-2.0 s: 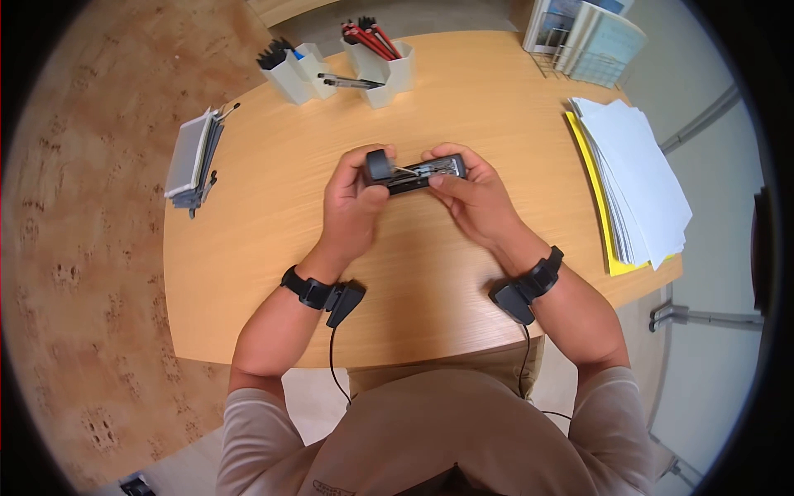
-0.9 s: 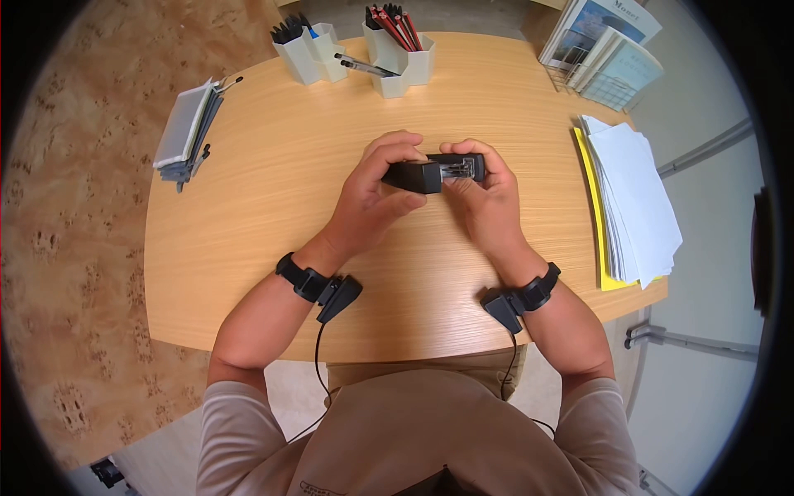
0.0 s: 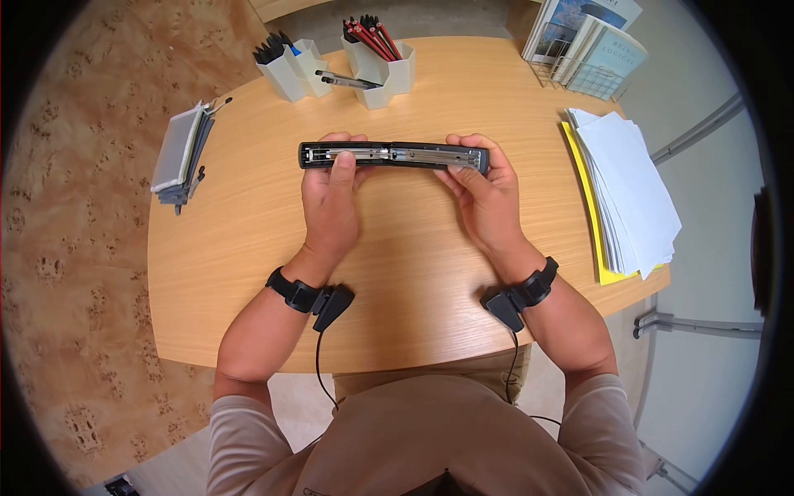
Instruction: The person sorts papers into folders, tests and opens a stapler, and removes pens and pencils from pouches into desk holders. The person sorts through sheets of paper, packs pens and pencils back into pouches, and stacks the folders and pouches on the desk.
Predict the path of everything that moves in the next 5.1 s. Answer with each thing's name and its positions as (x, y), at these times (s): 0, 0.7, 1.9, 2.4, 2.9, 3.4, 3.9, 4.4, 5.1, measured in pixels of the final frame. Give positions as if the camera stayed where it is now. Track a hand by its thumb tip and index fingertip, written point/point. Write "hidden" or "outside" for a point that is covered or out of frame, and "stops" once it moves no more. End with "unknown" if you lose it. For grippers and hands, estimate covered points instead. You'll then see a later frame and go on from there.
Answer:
black stapler: (392, 155) (418, 176) (322, 172) (221, 135) stops
white holder with red pencils: (382, 73) (382, 73) (382, 73) (382, 73) (382, 73) (389, 68) (381, 60) (373, 58) (373, 58)
left hand: (342, 152)/(350, 133) (395, 179)/(386, 159) (320, 174)/(307, 177) (227, 131)/(211, 143) (355, 153)/(361, 118) (375, 84)/(371, 87) (361, 71)/(357, 75) (388, 143)/(383, 152) (379, 133)/(374, 146)
right hand: (455, 165)/(462, 138) (428, 187)/(430, 162) (440, 165)/(433, 152) (434, 173)/(423, 174) (432, 173)/(424, 175) (428, 178)/(418, 179) (426, 180)/(416, 182) (425, 178)/(415, 182) (645, 166)/(646, 156)

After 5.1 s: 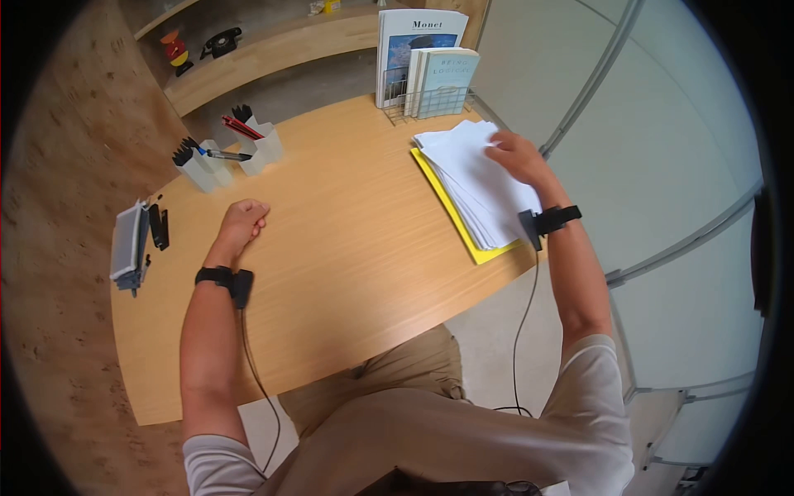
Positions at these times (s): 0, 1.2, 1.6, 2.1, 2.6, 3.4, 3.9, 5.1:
stack of white paper: (479, 184) (460, 198) (364, 244) (273, 276) (278, 270) (282, 269) (287, 270) (300, 260)
yellow folder: (449, 208) (412, 230) (305, 285) (209, 337) (183, 334) stops
stack of colored folders: hidden hidden (410, 314) (299, 347) hidden hidden hidden hidden
left hand: (267, 205)/(265, 215) (411, 190)/(411, 200) (302, 247)/(301, 247) (228, 293)/(229, 288) (237, 281)/(241, 275) (248, 275)/(245, 252) (256, 285)/(242, 255) (239, 268)/(246, 256)
right hand: (487, 151)/(492, 142) (497, 183)/(506, 193) (410, 222)/(428, 232) (317, 241)/(335, 249) (317, 242)/(327, 246) (316, 244)/(317, 241) (319, 244)/(320, 240) (335, 224)/(328, 219)

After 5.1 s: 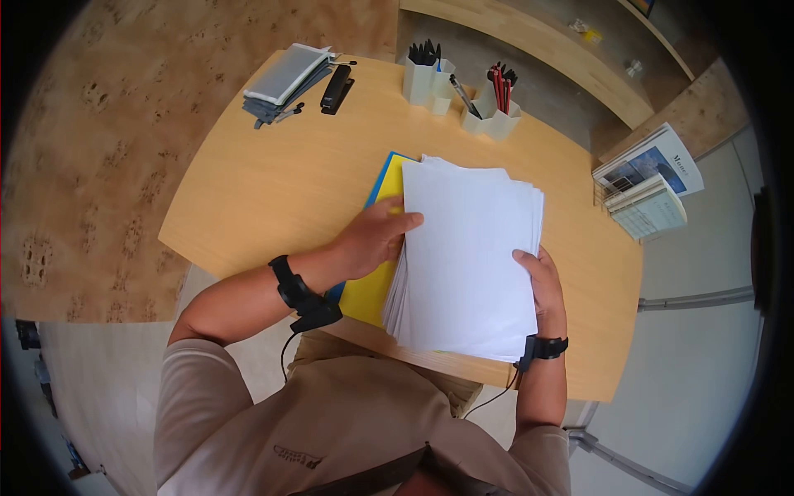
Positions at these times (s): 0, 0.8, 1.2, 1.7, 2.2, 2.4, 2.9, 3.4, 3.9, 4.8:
stack of white paper: (466, 255) (520, 243) (579, 301) (581, 290) (593, 284) stops
yellow folder: (370, 291) (370, 291) (370, 291) (449, 237) (448, 240) (450, 240) (475, 228) (472, 228) (471, 226) (463, 203)
blue folder: (378, 181) (378, 181) (378, 181) (378, 181) (378, 181) (530, 219) (551, 211) (547, 210) (549, 209) (539, 182)
stack of colored folders: hidden hidden (460, 342) (460, 342) (460, 342) (446, 332) (476, 318) (466, 316) (453, 310) (447, 282)
left hand: (418, 218)/(420, 204) (450, 243)/(454, 210) (368, 299)/(383, 236) (380, 320)/(419, 263) (375, 293)/(388, 238) (385, 271)/(396, 218) (422, 227)/(423, 185) (417, 223)/(424, 184) (421, 223)/(418, 187) (411, 161)/(413, 132)
right hand: (515, 254)/(508, 239) (554, 258)/(560, 236) (606, 306)/(606, 292) (606, 293)/(607, 290) (521, 318)/(539, 281) (478, 317)/(497, 277) (508, 292)/(524, 267) (574, 293)/(582, 289) (480, 335)/(507, 285) (518, 264)/(535, 223)

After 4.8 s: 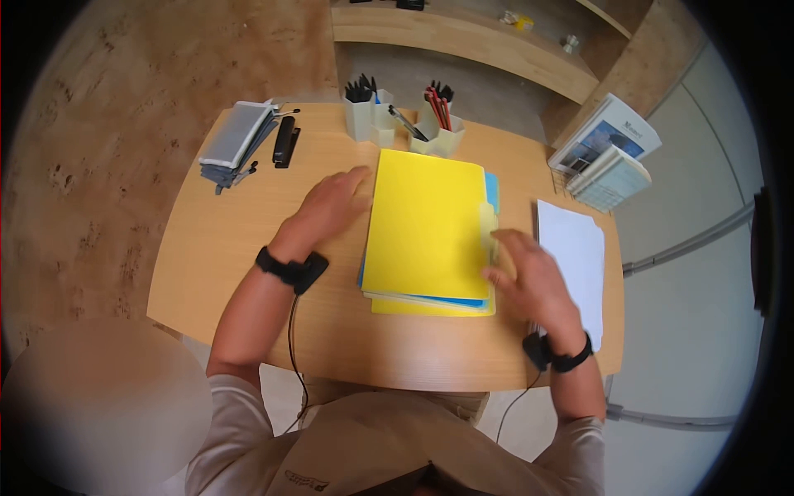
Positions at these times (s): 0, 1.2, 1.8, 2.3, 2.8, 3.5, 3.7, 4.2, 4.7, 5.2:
white holder with red pencils: (437, 131) (397, 119) stops
white holder with black pens: (368, 118) (338, 111) stops
stack of white paper: (573, 267) (573, 267) (573, 267) (573, 267) (565, 278) (542, 255) (540, 259) (544, 263) stops
yellow folder: (428, 227) (428, 227) (431, 229) (449, 229) (451, 231) (451, 231) (451, 231) (452, 229) (459, 224) (449, 239)
blue folder: (493, 192) (493, 192) (457, 301) (501, 195) stops
stack of colored folders: (428, 306) (428, 306) (424, 310) (453, 309) stops
left hand: (368, 201)/(364, 171) (354, 126)/(347, 129) (387, 205)/(381, 181) (412, 315)/(436, 265) (413, 317)/(440, 267) (509, 329)/(528, 294) (491, 315)/(511, 275) (441, 301)/(448, 270) (448, 279)/(435, 275) (449, 304)/(457, 273)
right hand: (489, 276)/(498, 232) (409, 126)/(414, 118) (479, 210)/(487, 187) (586, 263)/(593, 257) (584, 299)/(608, 285) (563, 284)/(583, 274) (573, 283)/(589, 273) (585, 283)/(589, 283) (595, 284)/(594, 286) (591, 292)/(587, 290)

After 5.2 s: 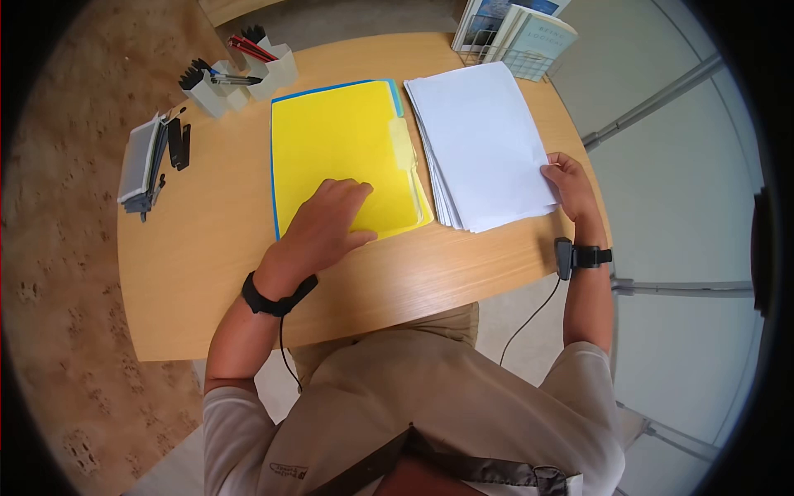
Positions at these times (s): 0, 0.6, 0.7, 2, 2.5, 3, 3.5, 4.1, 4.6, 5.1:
black stapler: (179, 143) (179, 143) (179, 143) (179, 143) (179, 143) (179, 143) (175, 135) (164, 132) stops
white paper sheet: hidden (477, 150) (480, 146) (370, 248) (357, 252) (247, 302) (230, 307) stops
yellow folder: (344, 161) (338, 160) (340, 173) (336, 177) (318, 179) (230, 228) stops
left hand: (369, 228)/(365, 192) (357, 210)/(334, 217) (350, 202)/(321, 216) (283, 192)/(281, 197) (251, 201)/(248, 186) (179, 246)/(180, 235) (181, 165)/(182, 145) (148, 208)/(135, 176) (149, 196)/(142, 175) (141, 190)/(130, 171)
right hand: (544, 166)/(539, 164) (528, 174)/(527, 175) (533, 174)/(532, 176) (384, 196)/(381, 193) (380, 201)/(373, 197) (369, 215)/(369, 206) stops

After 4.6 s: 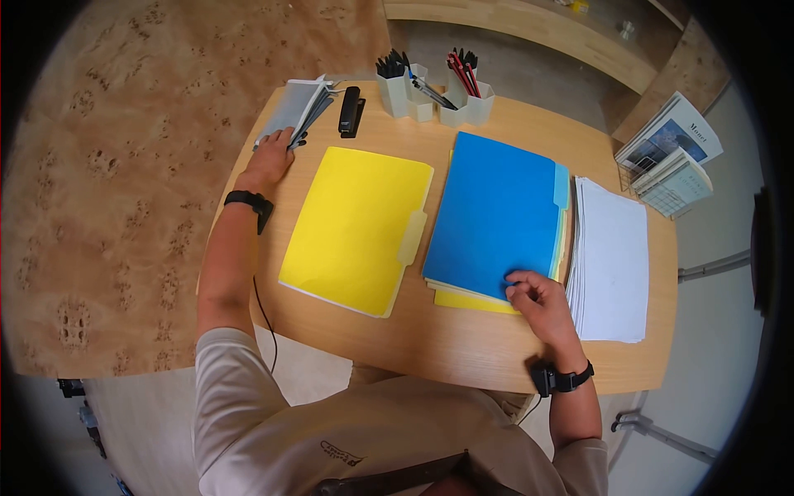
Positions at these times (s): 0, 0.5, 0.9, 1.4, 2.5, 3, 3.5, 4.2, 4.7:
white paper sheet: (330, 300) (330, 300) (336, 301) (316, 290) (311, 291) (294, 285) stops
yellow folder: (357, 229) (357, 229) (356, 228) (326, 218) stops
blue folder: (496, 217) (496, 217) (496, 217) (496, 217) (496, 217) (499, 220) (500, 236) (511, 239) (512, 232)
stack of colored folders: (471, 299) (471, 299) (471, 299) (471, 299) (471, 299) (471, 299) (569, 246) (565, 254) (565, 254)
left hand: (289, 152)/(290, 128) (286, 143)/(282, 118) (358, 224)/(353, 182) (343, 181)/(340, 145) (350, 199)/(356, 164) (453, 245)/(450, 204) (453, 286)/(453, 248) (472, 313)/(490, 265) (478, 297)/(471, 292)
right hand: (510, 291)/(509, 283) (510, 291)/(510, 283) (510, 292)/(510, 284) (508, 294)/(510, 285) (505, 301)/(508, 287) (538, 277)/(551, 245) (520, 307)/(535, 272) (623, 287)/(632, 274) (566, 296)/(559, 294)

